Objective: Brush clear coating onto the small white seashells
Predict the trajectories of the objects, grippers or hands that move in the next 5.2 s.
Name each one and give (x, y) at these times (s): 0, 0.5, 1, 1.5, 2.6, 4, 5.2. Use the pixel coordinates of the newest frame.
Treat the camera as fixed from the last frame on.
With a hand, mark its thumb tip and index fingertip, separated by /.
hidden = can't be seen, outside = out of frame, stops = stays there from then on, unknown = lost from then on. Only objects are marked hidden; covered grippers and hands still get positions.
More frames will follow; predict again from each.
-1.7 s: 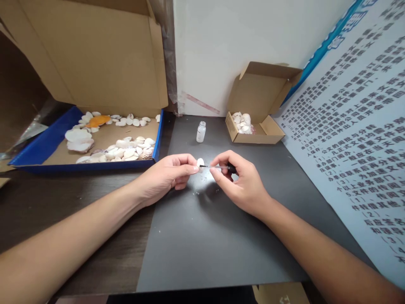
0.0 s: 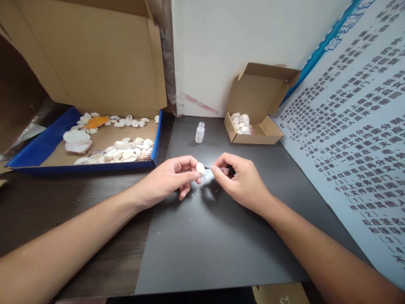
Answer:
left hand: (204, 175)/(199, 176) (204, 173)/(199, 175) (204, 171)/(196, 175) (203, 169)/(193, 174) (202, 167)/(191, 173) (203, 169)/(190, 175) (204, 173)/(200, 172)

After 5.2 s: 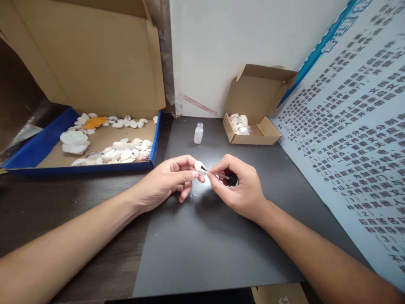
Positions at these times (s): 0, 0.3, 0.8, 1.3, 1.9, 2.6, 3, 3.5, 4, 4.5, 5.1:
small white seashell: (199, 167) (199, 167) (197, 163) (199, 165) (200, 167) (195, 171) (195, 173) stops
left hand: (203, 174)/(199, 173) (201, 168)/(199, 175) (199, 166)/(190, 172) (201, 168)/(194, 174) (200, 169)/(197, 172) (196, 171)/(193, 175) (198, 174)/(192, 177) (200, 175)/(195, 183) stops

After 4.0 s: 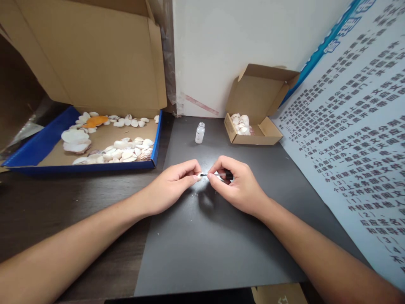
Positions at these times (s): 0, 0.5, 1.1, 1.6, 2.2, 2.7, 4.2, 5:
small white seashell: (199, 176) (199, 174) (199, 173) (198, 172) (198, 171) (198, 170) (198, 167) (198, 167)
left hand: (202, 176)/(197, 183) (201, 175)/(197, 180) (202, 174)/(197, 180) (200, 172)/(197, 174) (201, 172)/(195, 174) (202, 170)/(194, 173) stops
right hand: (211, 177)/(213, 181) (212, 175)/(214, 180) (214, 173)/(215, 177) (212, 171)/(213, 174) (211, 171)/(212, 175) (212, 171)/(215, 175) (217, 169)/(217, 172) (218, 174)/(214, 173)

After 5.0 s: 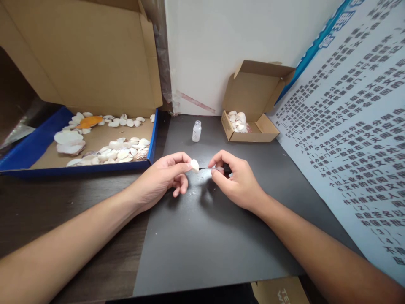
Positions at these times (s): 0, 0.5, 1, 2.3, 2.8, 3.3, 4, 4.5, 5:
small brush with black cap handle: (217, 170) (215, 172) (215, 170) (213, 170) (212, 173) (213, 169) (210, 175) (210, 176) (216, 169)
right hand: (214, 173)/(211, 171) (212, 176)/(210, 175) (210, 174)/(208, 172) (206, 173)/(223, 180) (201, 175)/(209, 181) (206, 169)/(209, 171) (204, 177)/(205, 176) (204, 173)/(205, 172) (212, 169)/(213, 170)

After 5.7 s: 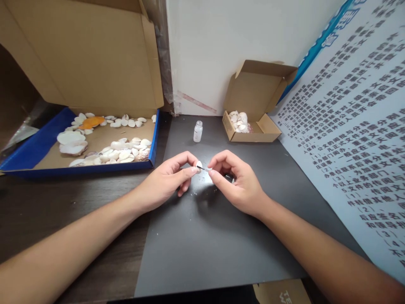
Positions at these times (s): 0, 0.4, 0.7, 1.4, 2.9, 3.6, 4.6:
small white seashell: (199, 166) (196, 167) (196, 168) (197, 169) (197, 178) stops
left hand: (202, 167)/(197, 172) (198, 169)/(196, 172) (200, 169)/(196, 174) (199, 169)/(195, 173) (198, 176)/(194, 180) (201, 177)/(195, 183) (203, 179)/(197, 186)
right hand: (210, 172)/(211, 172) (211, 173)/(212, 173) (212, 172)/(213, 174) (212, 172)/(214, 174) (214, 173)/(216, 174) (215, 176)/(215, 176) (215, 177)/(215, 179)

